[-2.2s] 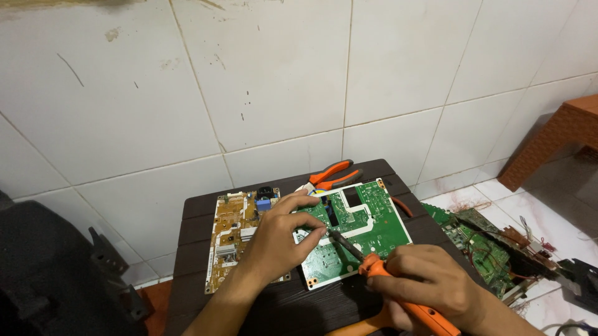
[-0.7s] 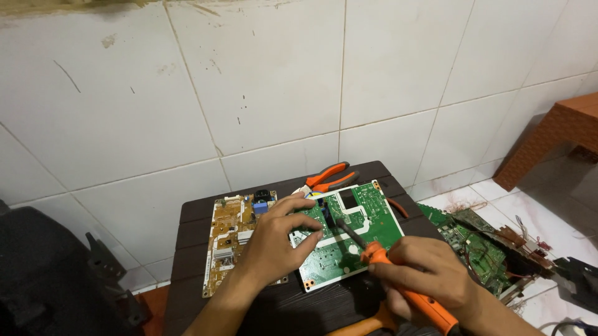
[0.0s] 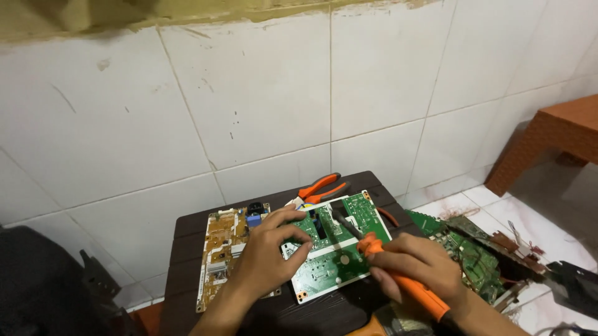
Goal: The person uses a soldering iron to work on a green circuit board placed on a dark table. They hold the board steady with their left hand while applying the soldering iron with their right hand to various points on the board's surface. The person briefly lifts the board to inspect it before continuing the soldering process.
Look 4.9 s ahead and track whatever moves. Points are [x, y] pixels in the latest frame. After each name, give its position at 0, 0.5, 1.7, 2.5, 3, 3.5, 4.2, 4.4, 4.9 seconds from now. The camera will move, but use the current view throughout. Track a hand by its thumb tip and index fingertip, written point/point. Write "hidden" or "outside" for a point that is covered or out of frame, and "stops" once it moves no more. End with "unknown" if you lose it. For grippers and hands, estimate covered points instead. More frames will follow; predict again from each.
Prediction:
orange soldering iron: [391, 266] [388, 278] [381, 285] stops
right hand: [370, 268]/[368, 260] [373, 279]/[368, 273] [370, 289]/[360, 281] stops

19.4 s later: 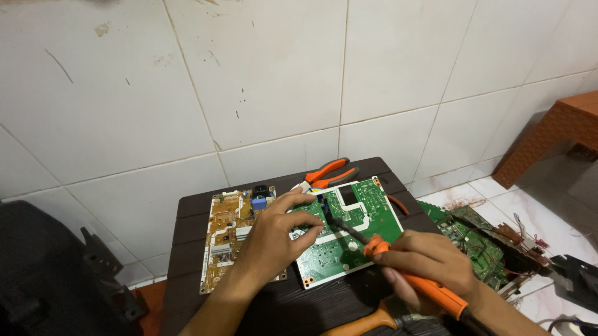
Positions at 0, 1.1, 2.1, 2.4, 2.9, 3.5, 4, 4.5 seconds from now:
orange soldering iron: [399, 265] [415, 231] [410, 255] [408, 255] stops
right hand: [385, 266]/[376, 257] [392, 234]/[389, 225] [406, 254]/[392, 258] [403, 256]/[388, 259] stops

